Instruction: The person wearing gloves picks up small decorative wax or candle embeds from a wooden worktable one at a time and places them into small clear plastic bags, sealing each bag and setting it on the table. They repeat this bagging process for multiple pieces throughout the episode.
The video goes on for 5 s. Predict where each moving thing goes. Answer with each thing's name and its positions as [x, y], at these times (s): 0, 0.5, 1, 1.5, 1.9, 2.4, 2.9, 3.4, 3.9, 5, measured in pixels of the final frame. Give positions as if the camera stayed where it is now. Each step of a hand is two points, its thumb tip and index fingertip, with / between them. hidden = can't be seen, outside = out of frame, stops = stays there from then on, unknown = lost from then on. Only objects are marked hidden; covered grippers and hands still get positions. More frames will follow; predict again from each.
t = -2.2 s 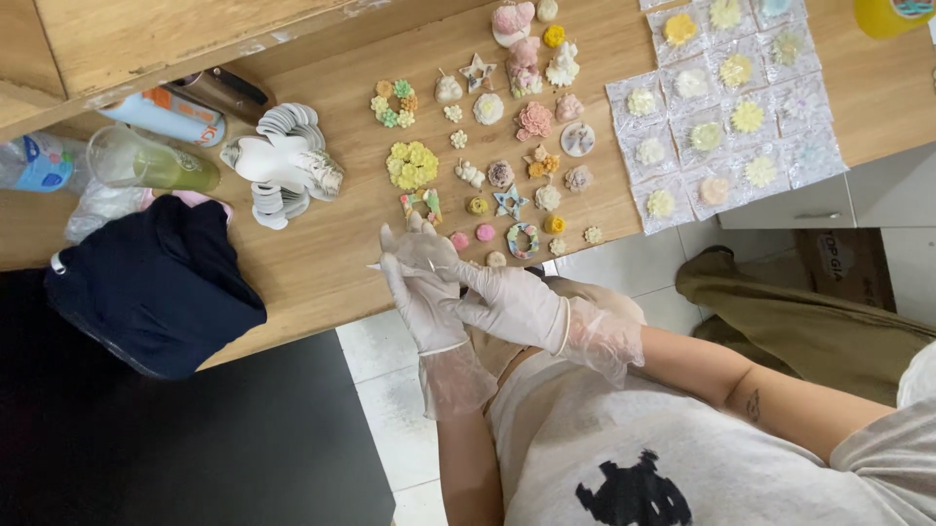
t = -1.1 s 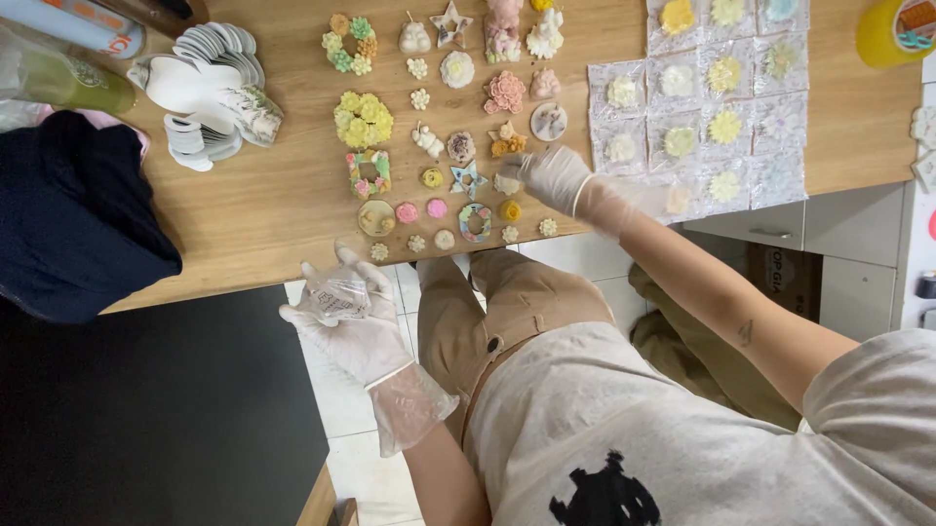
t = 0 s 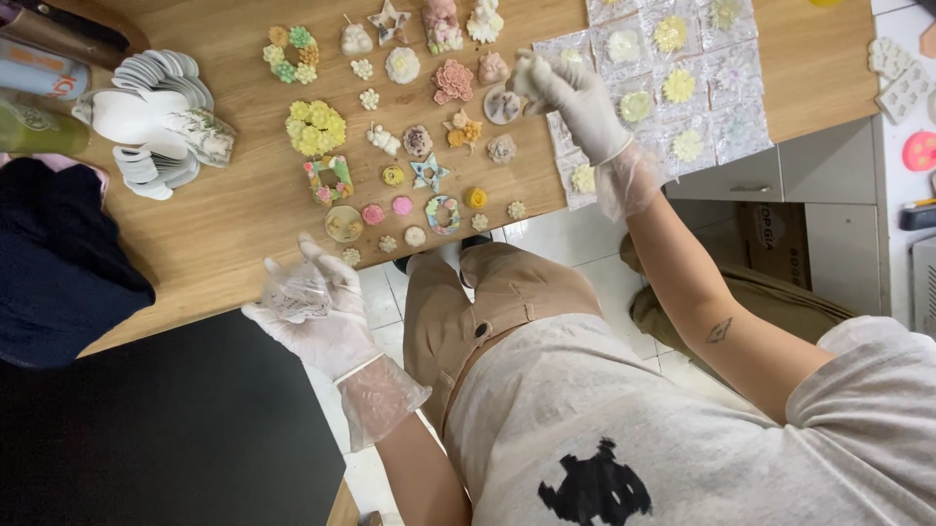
white flower-shaped wax piece: [526, 76] [568, 87] [546, 180] [401, 344] [374, 334] [394, 281] [432, 220] [428, 168] [413, 123] [430, 138]
small clear printed plastic bag: [297, 294] [325, 263] [323, 261] [358, 284] [366, 277] [394, 253] [430, 218] [426, 183] [413, 141] [424, 153]
left hand: [245, 311]/[266, 263] [270, 273]/[295, 236] [269, 267]/[296, 239] [298, 288]/[323, 253] [308, 279]/[341, 233] [348, 236]/[387, 197] [394, 193]/[426, 158] [369, 147]/[415, 106] [336, 116]/[387, 45] [326, 123]/[386, 41]
right hand: [536, 70]/[522, 68] [567, 99]/[564, 62] [551, 190]/[547, 160] [408, 361]/[405, 319] [378, 351]/[378, 311] [411, 297]/[415, 283] [445, 266]/[455, 244] [440, 290]/[433, 257] [427, 263]/[428, 203] [440, 263]/[458, 183]

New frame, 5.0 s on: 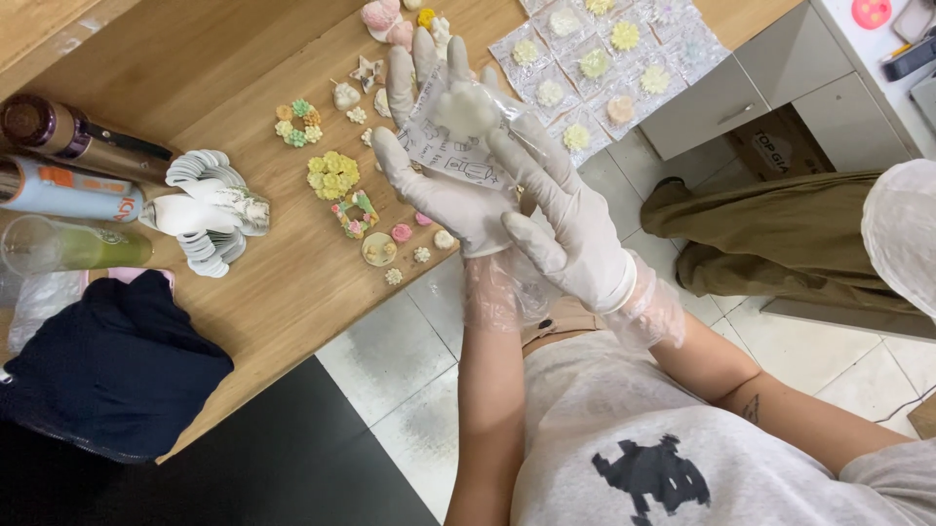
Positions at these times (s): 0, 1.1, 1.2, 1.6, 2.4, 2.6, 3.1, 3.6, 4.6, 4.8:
white flower-shaped wax piece: [465, 111] [501, 134] [493, 146] [488, 151] [487, 162] [487, 165] [486, 173] [497, 252] hidden hidden
small clear printed plastic bag: [462, 129] [505, 143] [503, 148] [494, 156] [505, 164] [500, 155] [497, 169] [506, 256] [524, 241] [526, 267]
left hand: [371, 134]/[399, 49] [444, 133]/[464, 67] [444, 131]/[462, 67] [445, 138]/[450, 94] [506, 152]/[464, 84] [511, 155]/[453, 88] [480, 164]/[432, 104] [484, 230]/[501, 189] [467, 238]/[478, 223] [474, 256]/[481, 238]
right hand: [509, 218]/[501, 142] [519, 218]/[502, 174] [519, 228]/[511, 184] [517, 248]/[501, 198] [519, 223]/[526, 146] [515, 229]/[538, 144] [565, 224]/[560, 178] [560, 262]/[534, 233] [557, 229]/[559, 221] [544, 233]/[533, 194]

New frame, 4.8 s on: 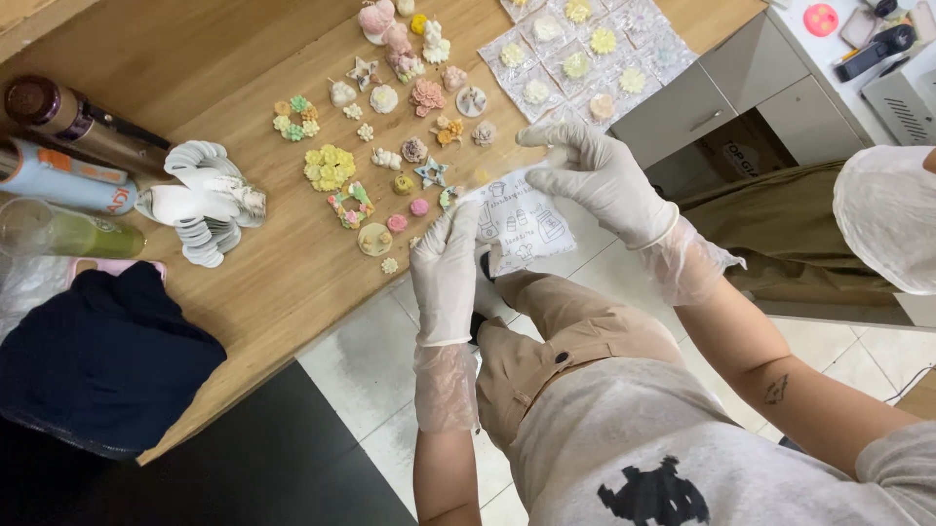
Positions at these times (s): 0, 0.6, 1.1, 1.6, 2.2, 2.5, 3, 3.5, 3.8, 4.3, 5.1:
small clear printed plastic bag: [521, 219] [560, 163] [630, 16] outside outside outside outside outside outside outside outside
left hand: [470, 210]/[475, 196] [482, 188]/[494, 169] [522, 112]/[511, 103] [527, 69]/[486, 31] [463, 91]/[465, 86] [499, 61]/[520, 60] [551, 49]/[565, 51] [572, 58]/[582, 66] [575, 53]/[583, 58] [570, 49]/[579, 54] [551, 66]/[550, 75]
right hand: [537, 181]/[525, 145] [551, 145]/[537, 145] [595, 60]/[580, 61] [567, 47]/[556, 44] [551, 107]/[521, 72] outside [599, 7]/[591, 17] [608, 5]/[605, 25] [605, 12]/[602, 30] [601, 18]/[611, 52] [588, 45]/[569, 46]

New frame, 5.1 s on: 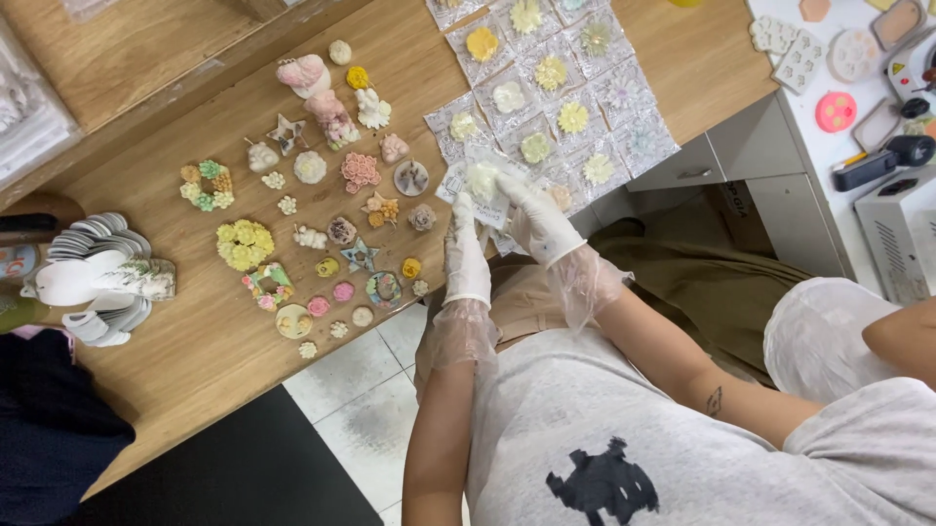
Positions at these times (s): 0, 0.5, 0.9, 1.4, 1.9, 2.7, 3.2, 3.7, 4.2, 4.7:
white flower-shaped wax piece: [481, 180] [420, 74] [458, 118] stops
small clear printed plastic bag: [481, 187] [426, 74] [442, 93] stops
small clear printed plastic bag: hidden hidden hidden hidden hidden hidden hidden outside outside [311, 383]
left hand: [457, 203]/[470, 189] [389, 277]/[393, 257] [372, 314]/[376, 296] [373, 291]/[378, 272] [349, 271]/[359, 247] [39, 367]/outside outside outside outside outside/[26, 386]
right hand: [502, 178]/[490, 164] [428, 60]/[437, 58] [408, 64]/[423, 35] [417, 112]/[389, 78] [439, 139]/[428, 111] [3, 225]/outside [34, 213]/[1, 168] [6, 250]/[11, 209] outside/[15, 250] [355, 393]/[363, 385]

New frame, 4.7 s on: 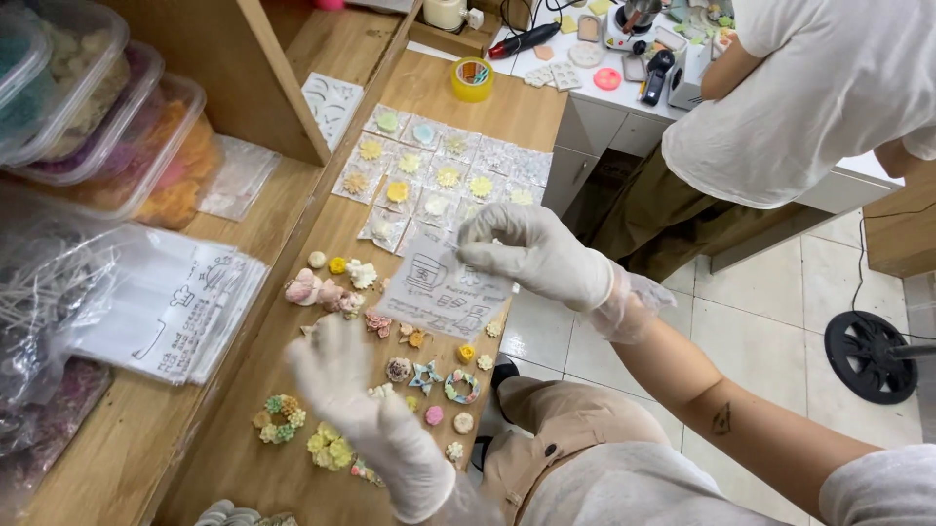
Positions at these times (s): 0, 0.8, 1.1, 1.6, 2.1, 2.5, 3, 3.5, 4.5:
small clear printed plastic bag: [445, 288] [491, 267] [518, 211] [520, 230] [540, 225] [525, 240] [497, 241] [484, 247] [472, 234]
left hand: [394, 395]/[304, 344] [478, 282]/[475, 273] [505, 234]/[487, 227] [518, 233]/[509, 227] [534, 226]/[513, 217] [522, 249]/[515, 242] [492, 280]/[437, 308] [497, 250]/[446, 272] [482, 248]/[442, 256]
right hand: [470, 260]/[471, 264] [518, 242]/[497, 221] [533, 178]/[508, 159] [539, 173]/[518, 145] [533, 199]/[526, 196] [524, 197]/[510, 198] [510, 213]/[489, 202] [521, 242]/[489, 230] [514, 235]/[495, 217]

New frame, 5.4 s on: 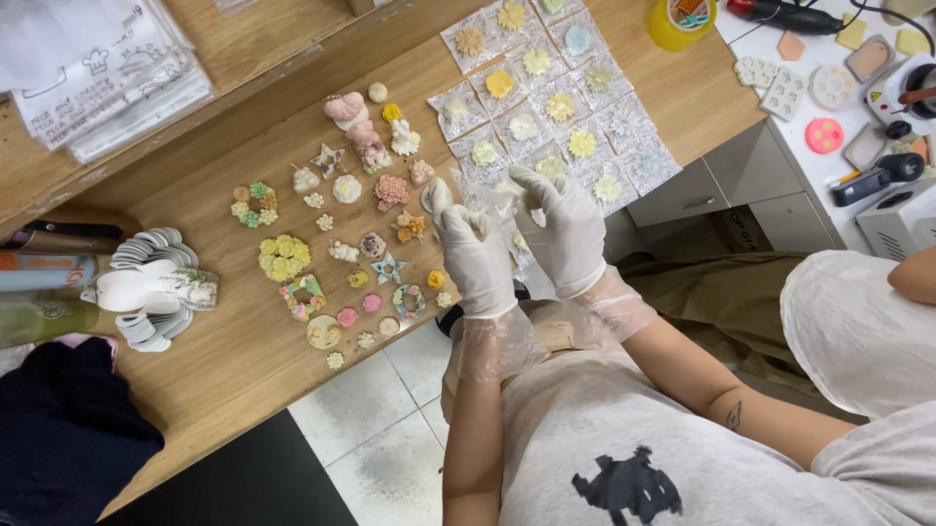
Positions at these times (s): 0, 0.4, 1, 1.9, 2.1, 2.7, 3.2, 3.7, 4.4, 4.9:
small clear printed plastic bag: [490, 207] [493, 212] [484, 205] [477, 230] [466, 224] [440, 258] [420, 274] [337, 330] [364, 413] [374, 406]
left hand: [479, 214]/[472, 218] [480, 230]/[465, 208] [486, 200]/[446, 170] [437, 215]/[435, 193] [484, 238]/[421, 208] [407, 236]/[427, 206] [384, 256]/[400, 236] [302, 327]/[323, 299] [336, 430]/[335, 384] [345, 417]/[338, 377]
right hand: [517, 205]/[511, 172] [519, 208]/[515, 172] [507, 224]/[507, 213] [495, 216]/[495, 208] [489, 220]/[486, 214] [457, 256]/[455, 244] [448, 267]/[447, 250] [469, 191]/[470, 180] [431, 129]/[420, 123] [454, 237]/[441, 205]

